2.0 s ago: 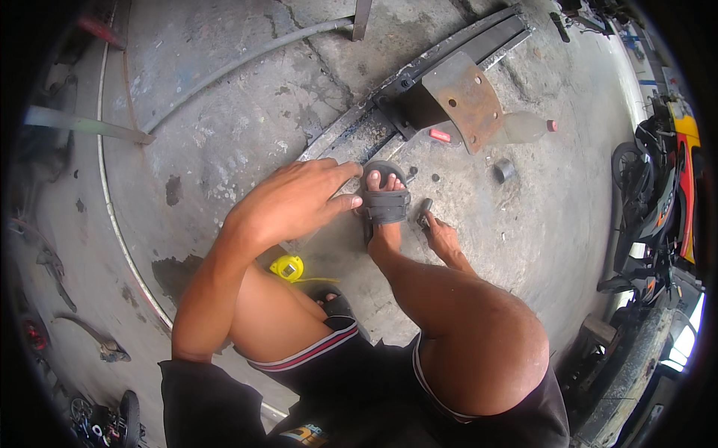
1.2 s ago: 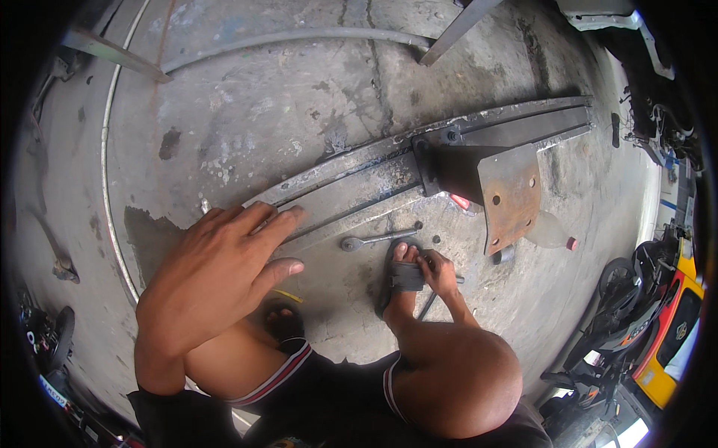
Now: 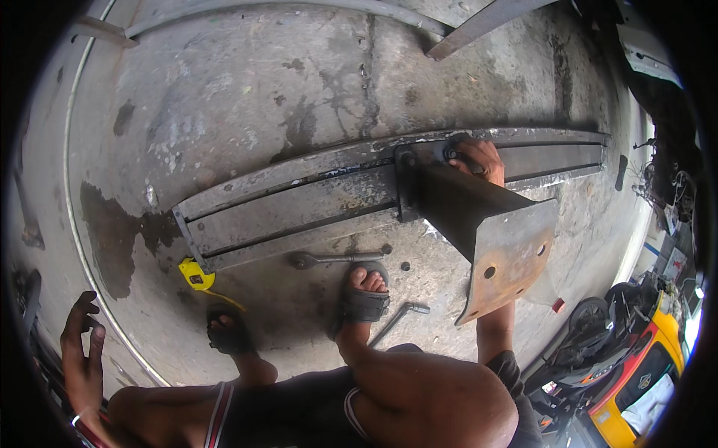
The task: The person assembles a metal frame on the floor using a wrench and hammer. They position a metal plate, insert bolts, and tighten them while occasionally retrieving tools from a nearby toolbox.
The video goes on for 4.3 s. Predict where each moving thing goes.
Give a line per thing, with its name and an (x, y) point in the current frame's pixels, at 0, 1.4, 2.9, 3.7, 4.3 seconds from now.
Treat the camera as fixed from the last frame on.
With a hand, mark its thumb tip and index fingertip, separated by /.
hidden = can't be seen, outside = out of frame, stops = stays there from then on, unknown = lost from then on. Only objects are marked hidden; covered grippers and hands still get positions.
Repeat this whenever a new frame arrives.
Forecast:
steel beam with rusty plate bracket: (491, 233) (491, 233) (480, 227) (276, 167) (299, 183)
left hand: (97, 326)/(87, 295) (101, 351)/(92, 321) (474, 259)/(463, 232) (187, 127)/(202, 144) (306, 295)/(391, 170)
right hand: (455, 161)/(459, 146) (452, 159)/(459, 144) (585, 256)/(530, 195) (489, 168)/(414, 169) (380, 172)/(378, 179)

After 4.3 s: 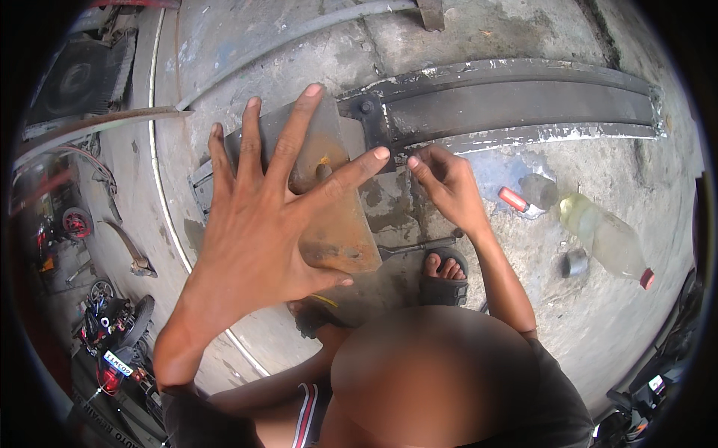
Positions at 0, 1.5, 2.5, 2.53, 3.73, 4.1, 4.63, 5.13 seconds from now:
steel beam with rusty plate bracket: (320, 185) (327, 182) (325, 191) (323, 193) (325, 183) (322, 188) (334, 196) (306, 186)
silver breaker bar wrench: (484, 307) (484, 307) (474, 190) (461, 176) (386, 70) (460, 107) (507, 258) (450, 346)
dark deep socket: hidden (538, 245) (435, 118) (413, 106) (360, 99) (409, 88) (477, 241) (407, 303)
left hand: (330, 274)/(362, 155) (296, 234)/(326, 138) (298, 241)/(340, 150) (297, 242)/(339, 150) (304, 236)/(336, 132) (305, 240)/(336, 139) (314, 247)/(359, 150) (403, 316)/(406, 292)
right hand: (412, 158)/(419, 165) (533, 251)/(537, 247) (457, 163)/(454, 141) (437, 139)/(432, 121) (388, 79)/(398, 65) (447, 116)/(459, 110) (493, 244)/(500, 247) (414, 312)/(419, 313)

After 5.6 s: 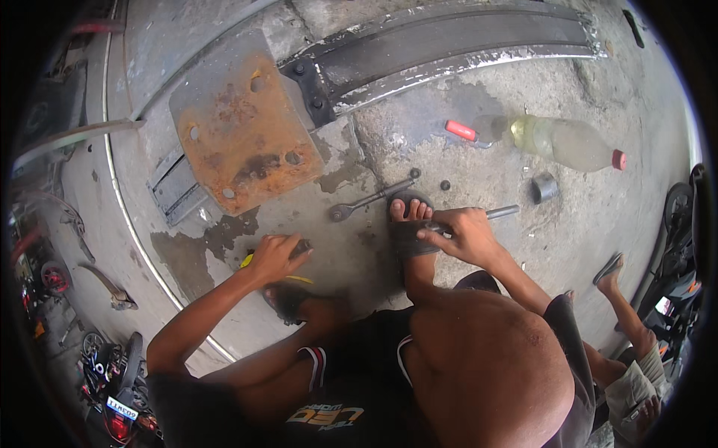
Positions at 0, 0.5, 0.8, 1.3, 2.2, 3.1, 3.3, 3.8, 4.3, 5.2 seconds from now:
steel beam with rusty plate bracket: (249, 129) (249, 129) (249, 129) (249, 129) (249, 129) (274, 124) (269, 117) (262, 110) (260, 91) (232, 64)
ratchet wrench: (371, 198) (370, 206) (374, 217) (383, 227) (385, 207) (322, 85) (330, 95) (337, 35) (334, 22) (351, 43)
silver breaker bar wrench: (469, 220) (465, 202) stops
dark deep socket: (301, 248) (347, 207) (332, 200) (350, 228) (350, 211) hidden hidden (299, 67) (305, 58) hidden
left hand: (307, 260)/(297, 247) (359, 226)/(348, 216) (344, 208)/(341, 211) (355, 243)/(349, 236) (361, 227)/(356, 205) (264, 184)/(288, 69) (253, 170)/(277, 58) (245, 161)/(266, 47) (243, 140)/(270, 26) (224, 88)/outside
right hand: (424, 251)/(440, 244) (389, 205)/(390, 185) (370, 233)/(375, 215) (377, 225)/(389, 237) (395, 180)/(387, 217) (303, 70)/(311, 89) (311, 91)/(312, 92) (366, 27)/(338, 20) (367, 13)/(347, 7) (345, 47)/(341, 47)

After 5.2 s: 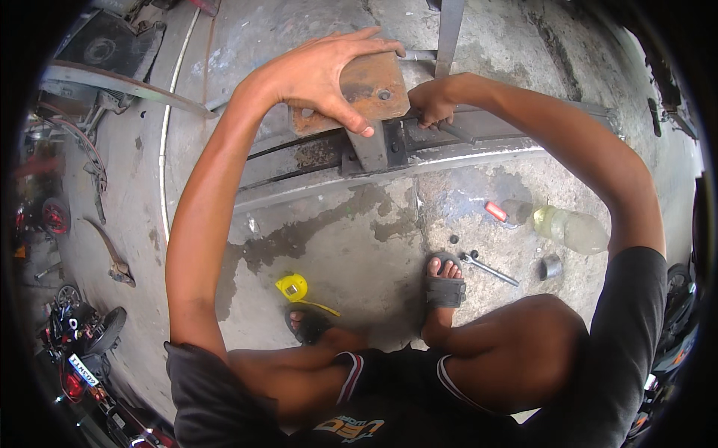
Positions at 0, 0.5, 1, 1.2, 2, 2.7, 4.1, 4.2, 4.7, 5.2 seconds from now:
steel beam with rusty plate bracket: (365, 112) (364, 104) (366, 99) (363, 98) (368, 94) (360, 91) (364, 92) stops
ratchet wrench: (442, 124) (423, 87) (412, 95) (429, 107) (430, 103) (412, 109) (411, 97) (406, 123) (428, 85) (426, 79)
left hand: (352, 129)/(395, 45) (370, 111)/(391, 30) (364, 95)/(397, 29) (360, 96)/(393, 27) (372, 93)/(396, 17) (360, 85)/(389, 17) (367, 87)/(386, 16) (371, 87)/(388, 17) stops
right hand: (430, 122)/(425, 120) (431, 94)/(417, 89) (426, 103)/(420, 97) (422, 108)/(420, 108) (436, 105)/(434, 107) (413, 114)/(415, 111) (429, 114)/(429, 108) (414, 129)/(419, 124) (443, 85)/(441, 79) (421, 79)/(425, 76)

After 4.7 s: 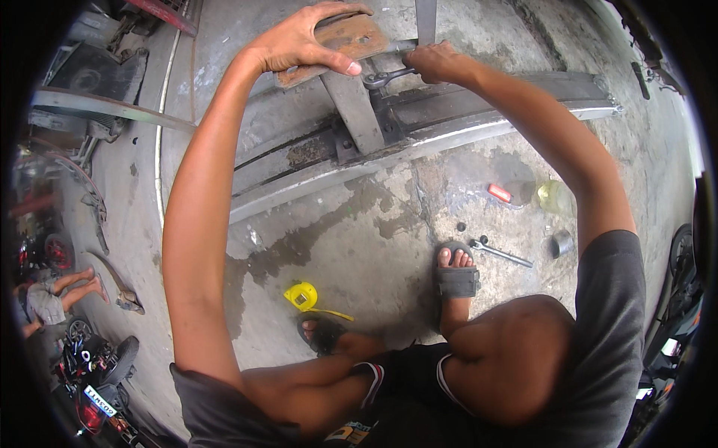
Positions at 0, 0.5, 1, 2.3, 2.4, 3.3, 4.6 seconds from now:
ratchet wrench: (404, 72) (402, 67) (424, 75) (416, 263) stops
dark deep socket: (375, 94) (374, 92) (397, 89) (388, 295) stops
left hand: (348, 77)/(356, 8) (343, 77)/(358, 8) (340, 64)/outside (345, 83)/(357, 6) (345, 84)/(355, 7) (346, 84)/(357, 7) (343, 79)/(359, 4)
right hand: (419, 71)/(417, 67) (397, 70)/(401, 66) (433, 95)/(444, 95) (380, 113)/(375, 106) (376, 108)/(371, 102) (380, 114)/(376, 102) (384, 111)/(377, 105)

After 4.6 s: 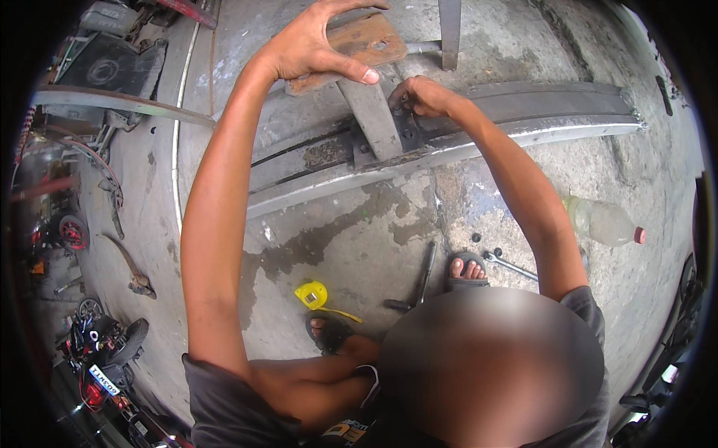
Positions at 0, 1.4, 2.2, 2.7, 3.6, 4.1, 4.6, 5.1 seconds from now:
right hand: (407, 114)/(401, 107) (401, 116)/(404, 102) (405, 102)/(388, 94) (406, 102)/(397, 99) stops

